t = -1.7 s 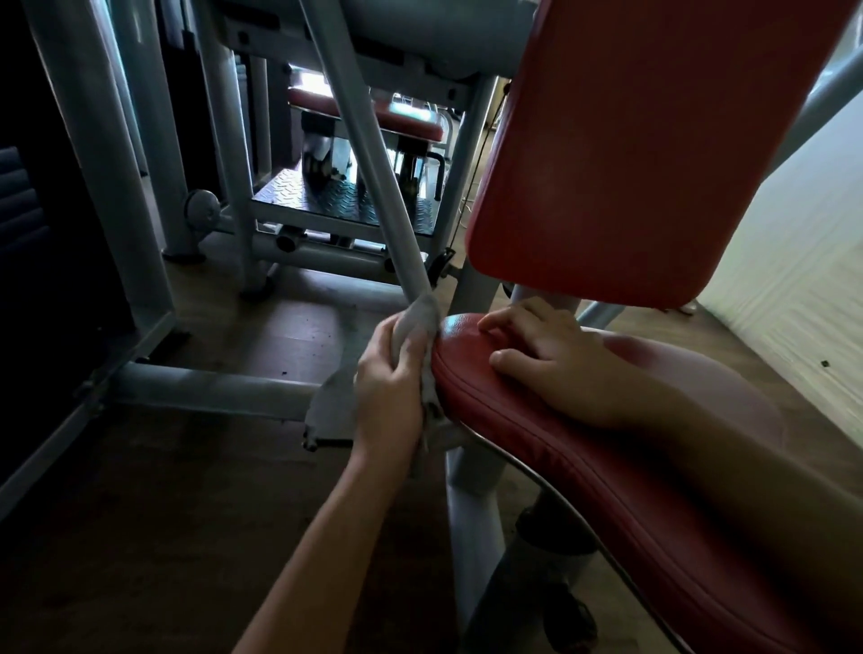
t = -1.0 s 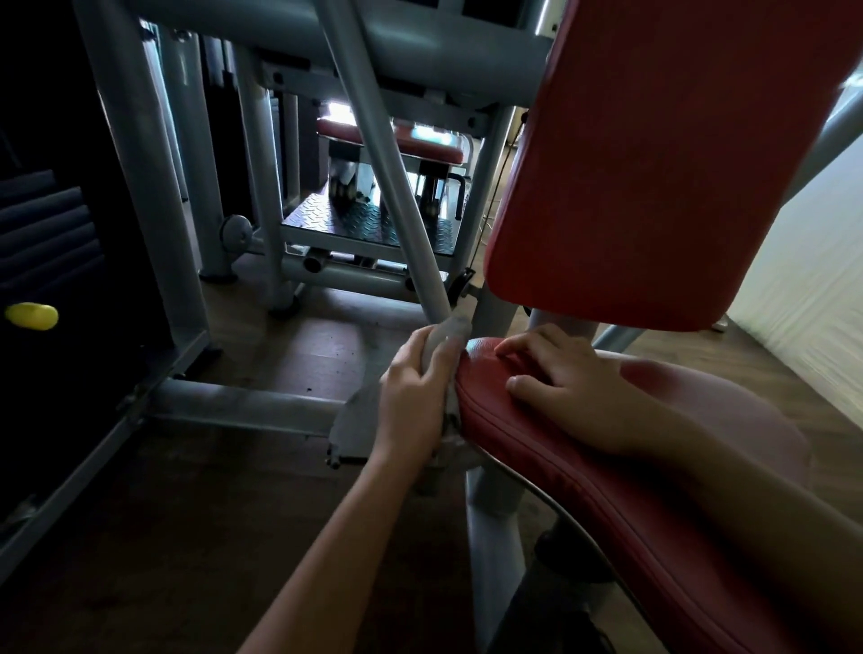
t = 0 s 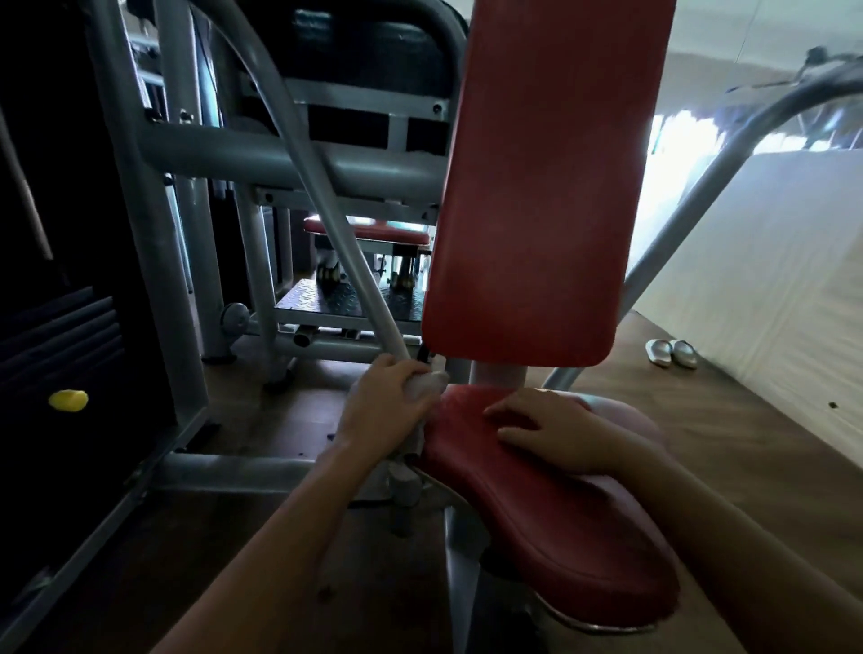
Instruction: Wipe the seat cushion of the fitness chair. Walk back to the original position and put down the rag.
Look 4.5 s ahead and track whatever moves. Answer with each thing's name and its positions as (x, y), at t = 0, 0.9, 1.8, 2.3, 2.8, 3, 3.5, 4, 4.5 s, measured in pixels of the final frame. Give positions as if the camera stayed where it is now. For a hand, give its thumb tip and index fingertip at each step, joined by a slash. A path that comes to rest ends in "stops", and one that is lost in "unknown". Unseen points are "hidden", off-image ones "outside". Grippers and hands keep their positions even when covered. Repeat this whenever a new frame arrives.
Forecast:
gray cloth rag: (421, 398) (525, 418) (581, 437) (693, 344) hidden hidden hidden outside outside
left hand: (443, 387)/(431, 367) (475, 368)/(481, 376) (512, 401)/(500, 401) (560, 316)/(554, 320) unknown
right hand: (499, 432)/(485, 412) (559, 385)/(528, 376) (552, 430)/(566, 417) (631, 299)/(640, 313) unknown

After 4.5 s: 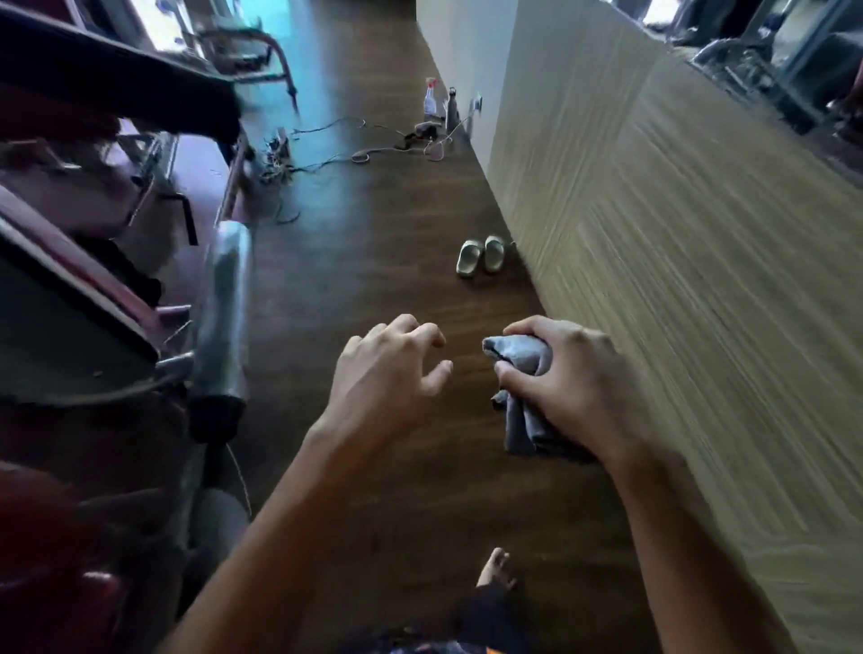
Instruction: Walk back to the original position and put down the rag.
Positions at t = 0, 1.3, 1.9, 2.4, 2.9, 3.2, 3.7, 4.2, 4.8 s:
gray cloth rag: (527, 395) (462, 25) outside outside outside outside outside outside outside
left hand: (454, 356)/(444, 339) (412, 21)/(406, 24) outside outside outside outside outside outside outside
right hand: (493, 368)/(499, 335) (447, 16)/(445, 13) outside outside outside outside outside outside outside

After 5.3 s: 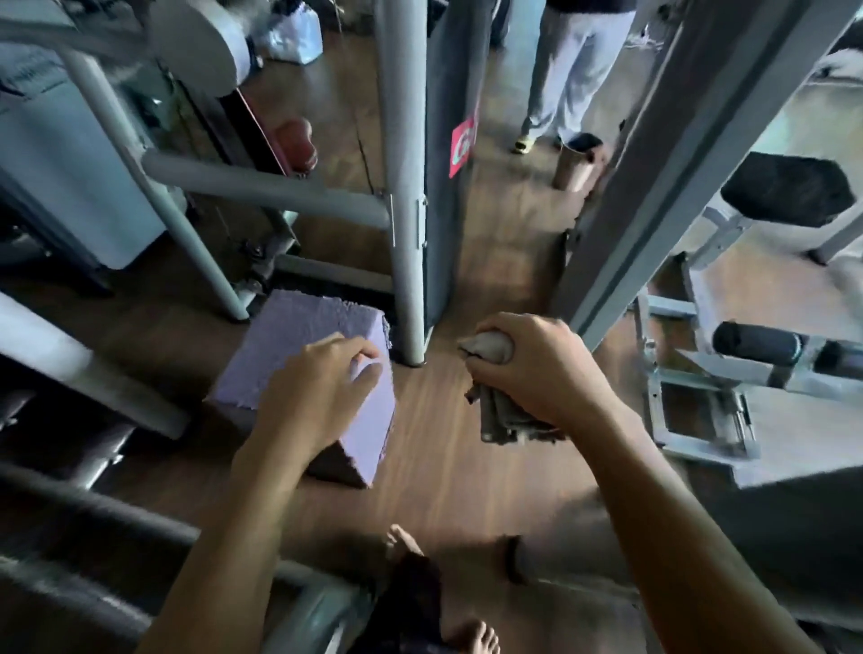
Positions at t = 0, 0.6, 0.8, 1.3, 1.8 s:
gray cloth rag: (499, 391) (292, 258) (270, 260) (285, 286) (327, 346)
left hand: (380, 356)/(381, 364) (231, 271)/(235, 274) (241, 276)/(238, 269) (272, 299)/(258, 290) (314, 355)/(301, 356)
right hand: (465, 362)/(474, 344) (255, 244)/(265, 238) (227, 247)/(241, 248) (272, 265)/(284, 266) (325, 328)/(331, 326)

